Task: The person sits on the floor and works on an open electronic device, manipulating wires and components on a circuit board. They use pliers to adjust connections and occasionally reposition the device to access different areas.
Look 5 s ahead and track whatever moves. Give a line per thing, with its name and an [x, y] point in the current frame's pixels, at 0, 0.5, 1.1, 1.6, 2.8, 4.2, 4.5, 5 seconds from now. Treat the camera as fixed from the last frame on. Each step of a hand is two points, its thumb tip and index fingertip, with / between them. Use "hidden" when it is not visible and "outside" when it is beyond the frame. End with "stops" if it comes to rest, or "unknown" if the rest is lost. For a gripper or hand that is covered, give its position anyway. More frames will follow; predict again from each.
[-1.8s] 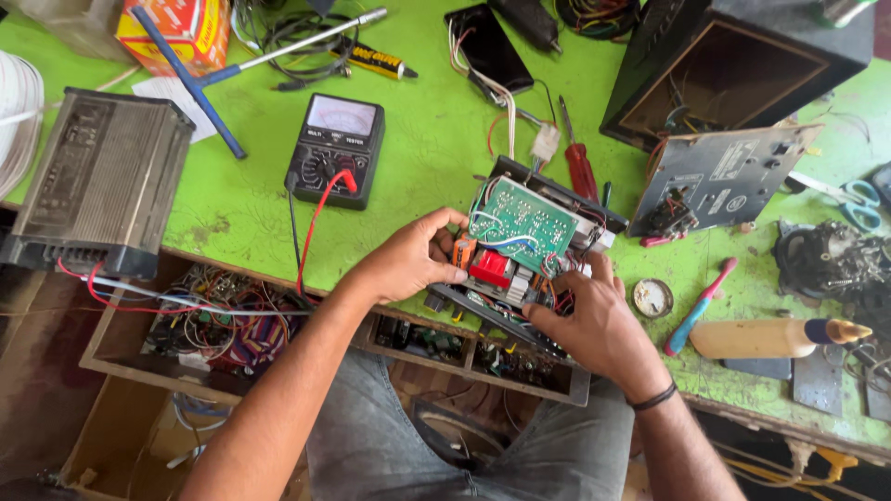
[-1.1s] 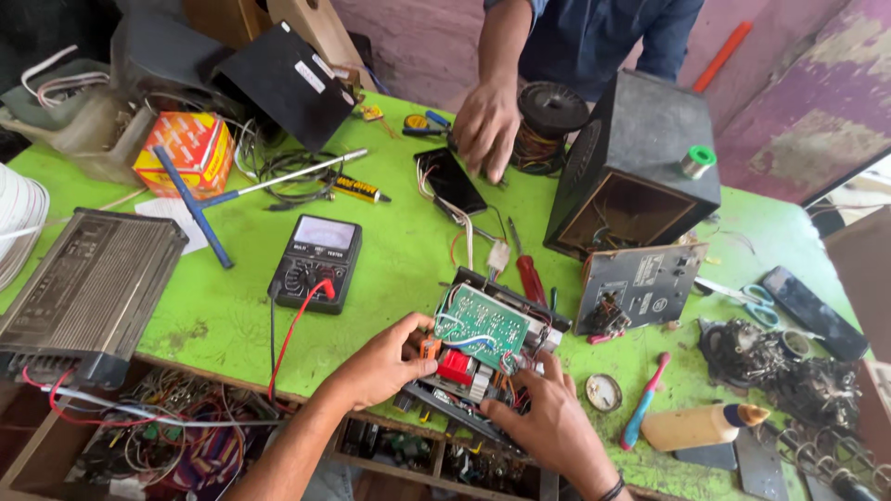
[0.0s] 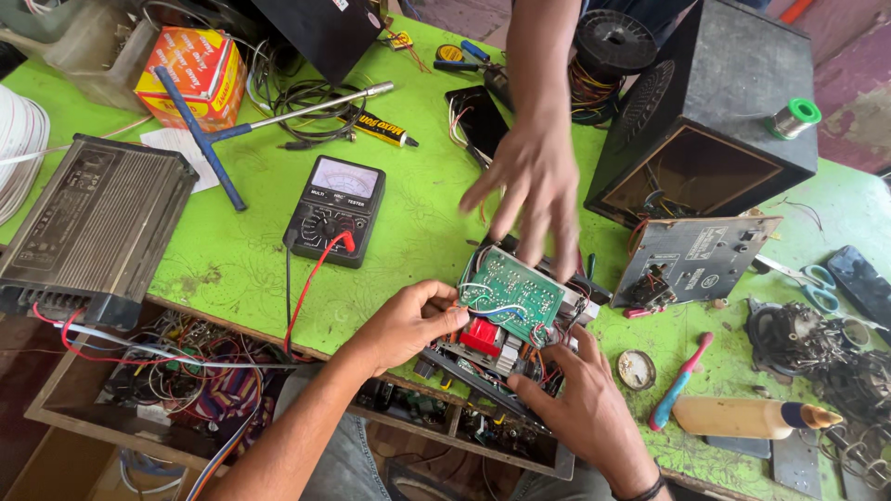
open amplifier chassis with green circuit board: [511, 323] [513, 322] [525, 329] [512, 342] [517, 333] [521, 333] stops
small board with red transformer and orange capacitors: [482, 337] [480, 339] [500, 355] [499, 361] [502, 359] [509, 360] stops
left hand: [467, 319]/[462, 305] [467, 299]/[456, 310] [495, 315]/[461, 326] [449, 339]/[493, 268] [466, 330]/[499, 261] [472, 321]/[483, 279] [470, 324]/[489, 277] [478, 379]/[462, 361]
right hand: [513, 382]/[547, 352] [491, 378]/[514, 348] [517, 379]/[537, 361] [523, 388]/[536, 358] [532, 388]/[540, 360] [544, 384]/[542, 358] [553, 383]/[547, 363] [589, 396]/[591, 368]

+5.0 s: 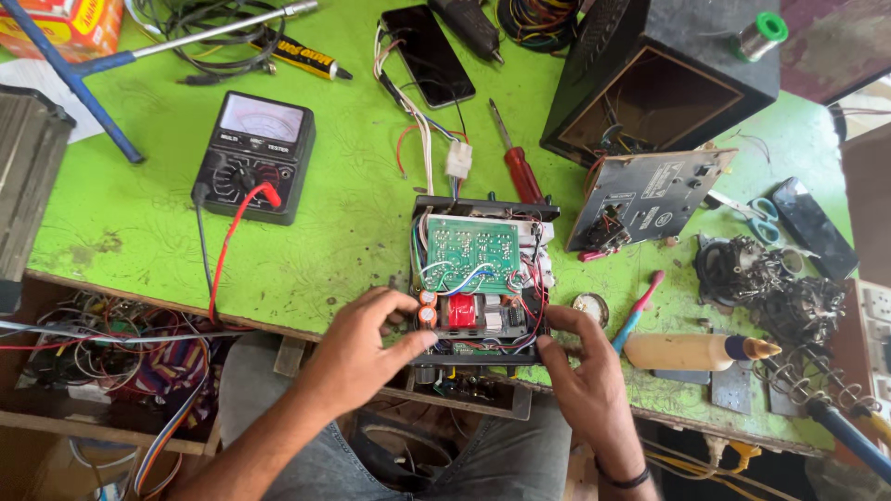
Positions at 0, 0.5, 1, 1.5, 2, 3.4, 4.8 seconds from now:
open amplifier chassis with green circuit board: [479, 281] [483, 281] [484, 279] [478, 278] [478, 282] [466, 272] [473, 264]
small board with red transformer and orange capacitors: [464, 312] [470, 315] [473, 313] [461, 313] [481, 327] [473, 307] [459, 298]
left hand: [430, 334]/[413, 316] [444, 335]/[434, 309] [455, 334]/[432, 305] [433, 327]/[428, 297] [459, 317]/[458, 320] [453, 324]/[474, 304] [438, 305]/[419, 288]
right hand: [544, 341]/[546, 313] [542, 341]/[533, 307] [539, 323]/[540, 301] [526, 340]/[522, 317] [527, 336]/[528, 322] [538, 313]/[524, 296] [547, 314]/[539, 303]

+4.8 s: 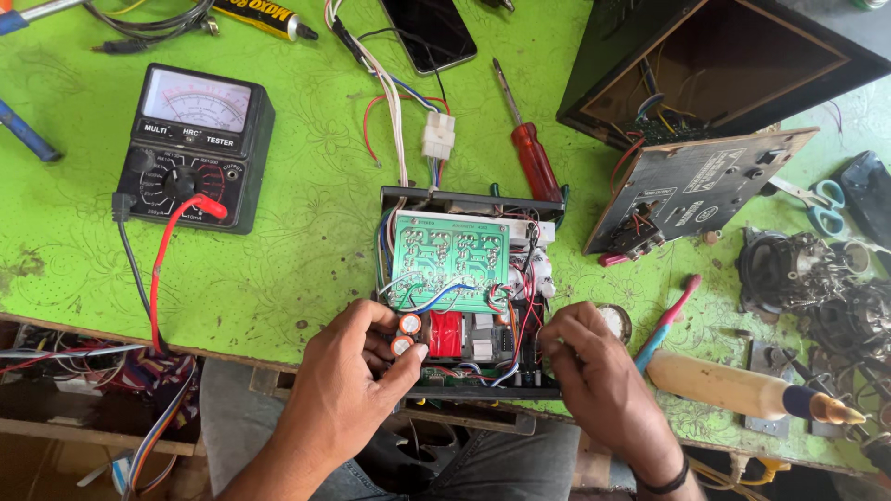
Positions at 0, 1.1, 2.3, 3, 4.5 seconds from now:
open amplifier chassis with green circuit board: [466, 292] [466, 295] [459, 295] [457, 297] [415, 320]
small board with red transformer and orange capacitors: [448, 335] [452, 337] [455, 337] [453, 340] [417, 362]
left hand: [421, 352]/[398, 327] [429, 369]/[396, 356] [420, 360]/[406, 325] [422, 365]/[402, 320] [368, 376]/[362, 370]
right hand: [556, 352]/[546, 337] [550, 358]/[552, 318] [536, 374]/[556, 324] [526, 375]/[565, 339] [508, 402]/[520, 376]

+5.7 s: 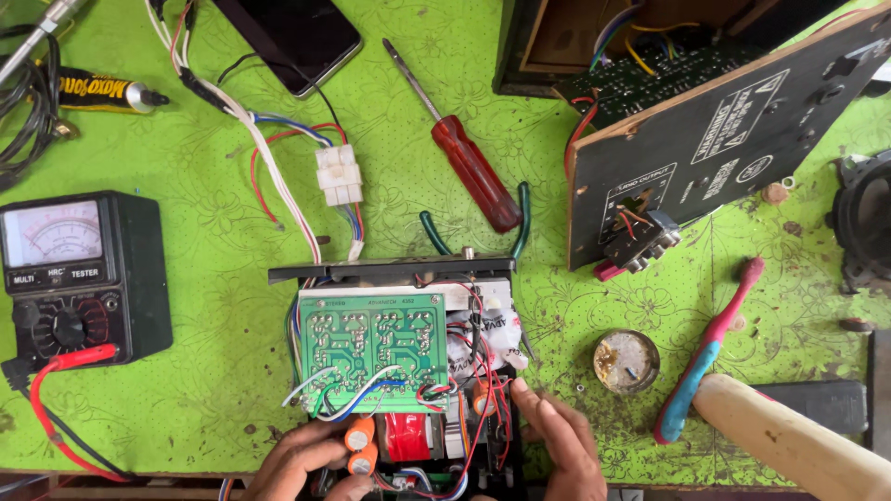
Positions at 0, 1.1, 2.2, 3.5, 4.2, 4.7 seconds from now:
open amplifier chassis with green circuit board: [401, 383] [373, 399] [360, 378] [352, 384] [361, 379] [369, 377]
small board with red transformer and orange capacitors: [408, 437] [404, 436] [407, 433] [397, 430] stops
left hand: [363, 469]/[344, 438] [253, 493]/[259, 455] outside/[285, 468] outside/[280, 465] outside/[253, 500] outside/[286, 485]
right hand: [472, 477]/[549, 401] [477, 484]/[467, 432] [442, 477]/[429, 433] [402, 465]/[421, 444] [393, 475]/[409, 446] [402, 474]/[417, 427]

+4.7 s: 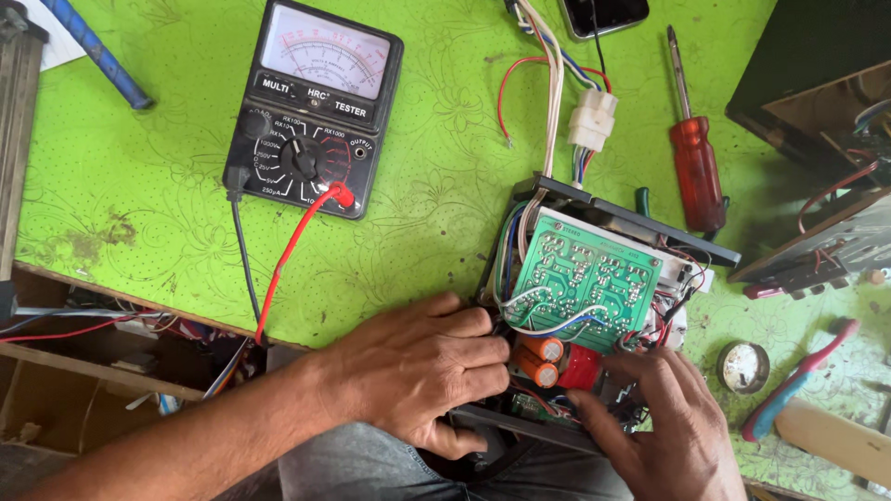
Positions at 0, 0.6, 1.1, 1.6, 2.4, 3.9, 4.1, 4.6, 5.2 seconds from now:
open amplifier chassis with green circuit board: [592, 313] [589, 310] [586, 312] [585, 308] [585, 310] [585, 328] [575, 329] [550, 349] [529, 351]
small board with red transformer and orange capacitors: [576, 369] [573, 363] [574, 365] [569, 364] [568, 365] [565, 364] [556, 364] [523, 385] [474, 399]
left hand: [476, 453]/[487, 384] [467, 453]/[487, 357] [431, 447]/[501, 357] [427, 413]/[499, 355] [438, 407]/[466, 363] [576, 489]/[603, 411] [574, 479]/[611, 407] outside/[585, 431] [511, 481]/[495, 411]
right hand: [579, 403]/[615, 367] [573, 395]/[608, 363] [575, 399]/[604, 365] [572, 398]/[598, 362] [571, 401]/[598, 365] [653, 432]/[654, 386] [649, 434]/[649, 385] [608, 464]/[612, 416] [614, 474]/[614, 428]

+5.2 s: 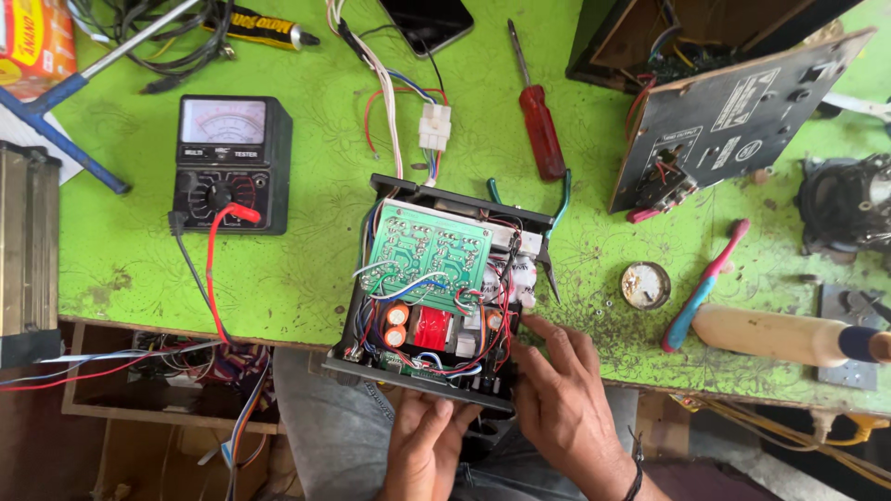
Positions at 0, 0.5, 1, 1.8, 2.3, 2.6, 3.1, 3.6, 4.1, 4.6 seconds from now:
open amplifier chassis with green circuit board: [439, 295] [438, 306] [433, 312] [422, 327] [418, 337] [421, 337] [426, 333] [422, 330] [422, 318] [412, 320]
red-handled screwdriver: [533, 100] [533, 100] [525, 90] [518, 91] stops
left hand: [443, 406]/[437, 359] [468, 414]/[444, 359] [461, 428]/[433, 363] [432, 451]/[429, 382] [418, 462]/[438, 396] [414, 465]/[446, 406] [420, 454]/[456, 405] [402, 451]/[442, 383] [392, 429]/[446, 386] [383, 435]/[438, 383]
right hand: [527, 382]/[510, 339] [529, 394]/[508, 352] [566, 307]/[574, 294] [495, 392]/[484, 390] [486, 402]/[488, 408] [485, 405]/[488, 413] [489, 402]/[492, 410] [487, 405]/[498, 403] [566, 369]/[579, 352] [603, 326]/[607, 316]

